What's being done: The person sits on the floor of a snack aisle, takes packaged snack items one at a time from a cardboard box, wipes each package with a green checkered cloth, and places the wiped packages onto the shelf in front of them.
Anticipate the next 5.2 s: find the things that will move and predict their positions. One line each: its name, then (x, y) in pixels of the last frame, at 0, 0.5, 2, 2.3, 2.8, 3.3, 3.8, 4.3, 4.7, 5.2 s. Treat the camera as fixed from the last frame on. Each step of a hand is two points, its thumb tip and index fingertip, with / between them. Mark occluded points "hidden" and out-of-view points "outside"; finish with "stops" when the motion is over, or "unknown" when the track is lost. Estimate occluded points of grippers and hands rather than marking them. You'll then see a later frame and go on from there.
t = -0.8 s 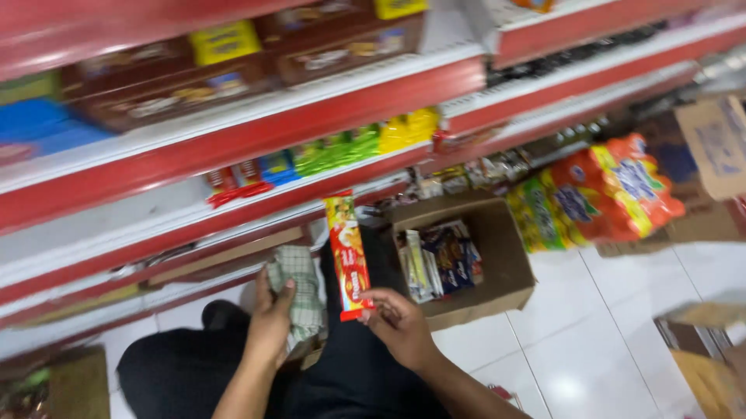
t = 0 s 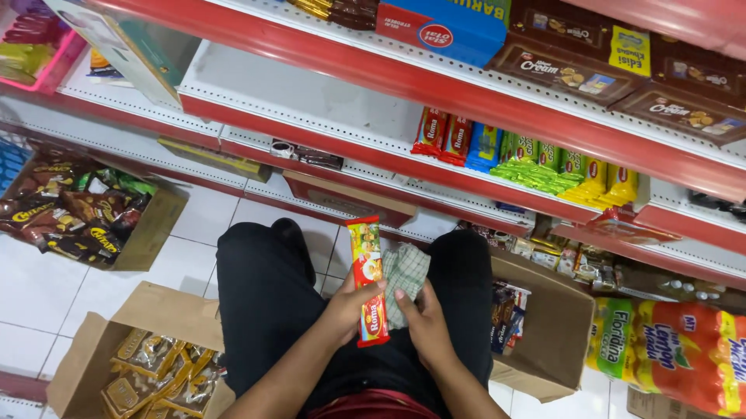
green checkered cloth: (404, 277) (397, 293) (389, 331) (419, 249) (380, 349) (413, 280) (434, 242) stops
red and yellow Roma biscuit pack: (368, 282) (366, 279) (360, 262) (374, 297) (356, 240) (408, 207) hidden hidden hidden hidden
left hand: (381, 281)/(381, 258) (390, 284)/(380, 257) (350, 245)/(356, 226) (365, 252)/(404, 254) (337, 225)/(349, 220) (414, 234)/(405, 201) (448, 117)/(442, 99) (452, 114)/(449, 93) (457, 115)/(446, 103) (458, 129)/(457, 109)
right hand: (398, 291)/(403, 268) (392, 303)/(390, 281) (417, 337)/(396, 313) (430, 281)/(428, 246) (410, 345)/(377, 321) (436, 295)/(420, 258) (451, 259)/(448, 241) (450, 265)/(445, 245) stops

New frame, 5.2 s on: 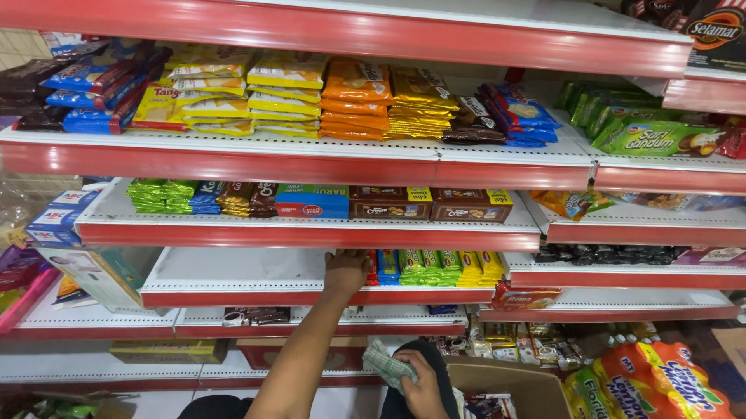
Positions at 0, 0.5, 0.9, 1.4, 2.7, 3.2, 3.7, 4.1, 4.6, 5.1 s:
green checkered cloth: (387, 364) (403, 353) (459, 349) (492, 370) (479, 354) (438, 335) (364, 360) (372, 373) (387, 386) (352, 353)
red and yellow Roma biscuit pack: hidden hidden hidden hidden hidden (497, 370) (338, 383) (345, 407) (322, 399) outside
left hand: (368, 261)/(365, 248) (383, 273)/(379, 263) (459, 367)/(448, 328) (487, 382)/(489, 357) (477, 362)/(474, 343) (440, 354)/(434, 334) (337, 382)/(351, 371) (354, 401)/(360, 380) (329, 387)/(320, 375) (332, 383)/(360, 376)
right hand: (406, 379)/(396, 361) (415, 370)/(409, 351) (483, 376)/(457, 368) outside (487, 402)/(491, 407) (489, 383)/(494, 378) (366, 392)/(372, 376) (365, 391)/(359, 390) (376, 391)/(379, 371) (375, 377)/(361, 349)

